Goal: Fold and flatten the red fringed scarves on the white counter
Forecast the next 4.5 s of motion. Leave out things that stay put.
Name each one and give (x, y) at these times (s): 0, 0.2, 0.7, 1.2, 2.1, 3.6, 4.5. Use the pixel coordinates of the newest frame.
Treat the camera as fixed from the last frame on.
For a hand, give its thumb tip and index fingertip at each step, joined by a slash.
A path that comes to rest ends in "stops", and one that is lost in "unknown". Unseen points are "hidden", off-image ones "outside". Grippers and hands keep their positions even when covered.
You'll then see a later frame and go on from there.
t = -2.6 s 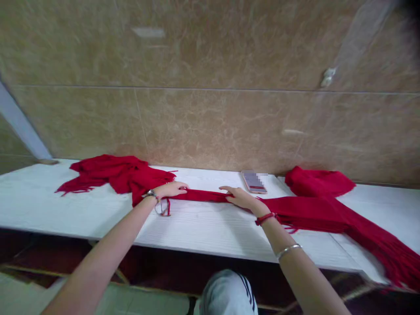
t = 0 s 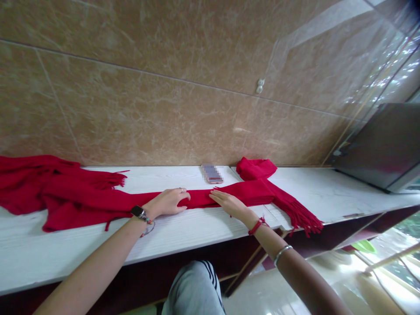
left hand: (186, 205)/(188, 202) (189, 207)/(194, 203) (182, 202)/(200, 196) (184, 197)/(202, 195) (175, 209)/(200, 206) (194, 208)/(195, 195) (187, 200)/(190, 191)
right hand: (220, 203)/(208, 197) (222, 200)/(209, 193) (221, 198)/(210, 191) (220, 200)/(210, 193) (225, 203)/(211, 199) (203, 206)/(198, 198) (200, 210)/(196, 208)

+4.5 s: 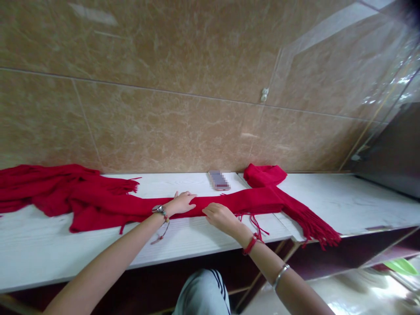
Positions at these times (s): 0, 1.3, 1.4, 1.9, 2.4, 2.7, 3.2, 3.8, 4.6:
long red fringed scarf: (202, 206) (199, 203) (200, 199) (232, 172) (259, 192) (262, 197) (262, 198) (264, 199) (255, 200)
left hand: (195, 205)/(197, 197) (204, 197)/(198, 198) (206, 194)/(200, 196) (244, 161)/(239, 164) (267, 175)/(265, 173) (256, 205)/(261, 188) (256, 203)/(259, 192) (262, 200)/(264, 193) (258, 201)/(257, 191)
right hand: (207, 216)/(203, 214) (204, 209)/(203, 210) (205, 204)/(204, 206) (248, 171)/(245, 172) (279, 191)/(275, 189) (281, 193)/(275, 192) (283, 199)/(277, 196) (283, 192)/(277, 187) (264, 194)/(259, 189)

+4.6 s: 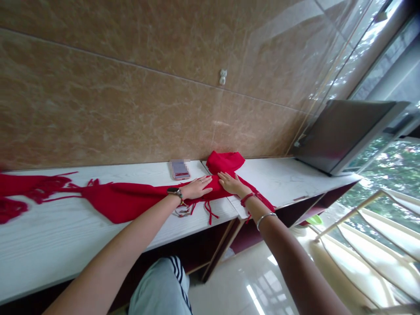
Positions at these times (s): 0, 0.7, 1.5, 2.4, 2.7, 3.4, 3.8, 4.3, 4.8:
long red fringed scarf: (211, 189) (198, 188) (200, 188) (201, 187) (204, 189) (206, 188) (208, 188) (208, 189) (200, 188)
left hand: (212, 190)/(213, 180) (187, 190)/(191, 190) (188, 191)/(191, 190) (192, 198)/(195, 188) (197, 199)/(202, 186) (195, 189)/(205, 180) (196, 189)/(207, 184) (195, 190)/(207, 184) (191, 198)/(195, 181)
right hand: (220, 182)/(217, 178) (215, 189)/(209, 188) (221, 189)/(213, 185) (218, 192)/(210, 182) (213, 192)/(206, 182) (214, 188)/(208, 182) (216, 189)/(209, 183) (213, 182)/(211, 175) (212, 175)/(211, 168)

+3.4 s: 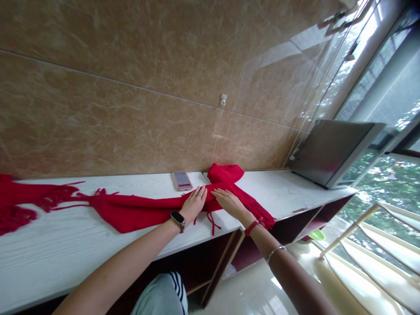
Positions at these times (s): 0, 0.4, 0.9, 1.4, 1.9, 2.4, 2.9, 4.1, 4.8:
long red fringed scarf: (209, 199) (210, 199) (211, 200) (204, 199) (199, 201) (191, 201) (186, 202) (192, 203) (190, 204)
left hand: (198, 199)/(208, 191) (200, 200)/(210, 195) (198, 200)/(210, 194) (195, 208)/(198, 192) (116, 199)/(121, 191) (112, 205)/(115, 200) (113, 197)/(113, 194) (94, 205)/(99, 200) (120, 213)/(128, 202)
right hand: (217, 199)/(210, 193) (218, 200)/(212, 194) (216, 193)/(213, 186) (215, 185)/(213, 179) (141, 201)/(140, 197) (136, 210)/(137, 206) (131, 204)/(130, 202) (150, 196)/(148, 184) (159, 187)/(154, 188)

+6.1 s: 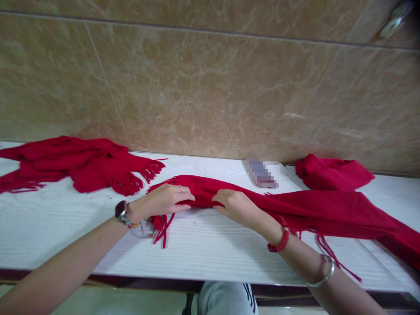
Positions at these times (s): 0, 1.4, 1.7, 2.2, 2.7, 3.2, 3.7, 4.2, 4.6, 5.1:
long red fringed scarf: (272, 207) hidden (268, 209) (269, 209) (267, 210) (272, 209) (275, 209) (278, 210) (276, 214) (277, 216)
left hand: (189, 206)/(194, 202) (142, 186)/(143, 175) (176, 215)/(184, 212) (173, 203)/(176, 209) (172, 217)/(177, 221) (186, 202)/(188, 197) (188, 208)/(189, 193) (179, 191)/(175, 167) (169, 197)/(174, 197) (154, 212)/(167, 214)

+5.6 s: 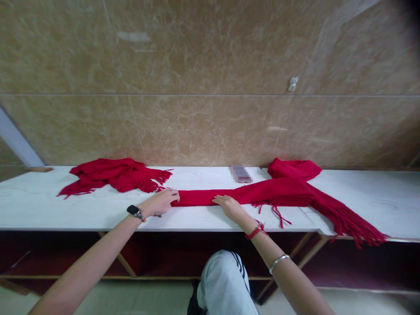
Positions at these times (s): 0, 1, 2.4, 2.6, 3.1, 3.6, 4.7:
long red fringed scarf: (246, 194) (245, 193) (231, 193) (232, 194) (231, 193) (234, 192) (229, 194)
left hand: (171, 202)/(179, 204) (208, 198)/(211, 191) (213, 202)/(216, 191) stops
right hand: (223, 205)/(211, 200) (221, 205)/(220, 195) (248, 196)/(241, 188) (249, 200)/(240, 195) (244, 195)/(238, 189) (256, 190)/(251, 184) (241, 188)/(237, 179)

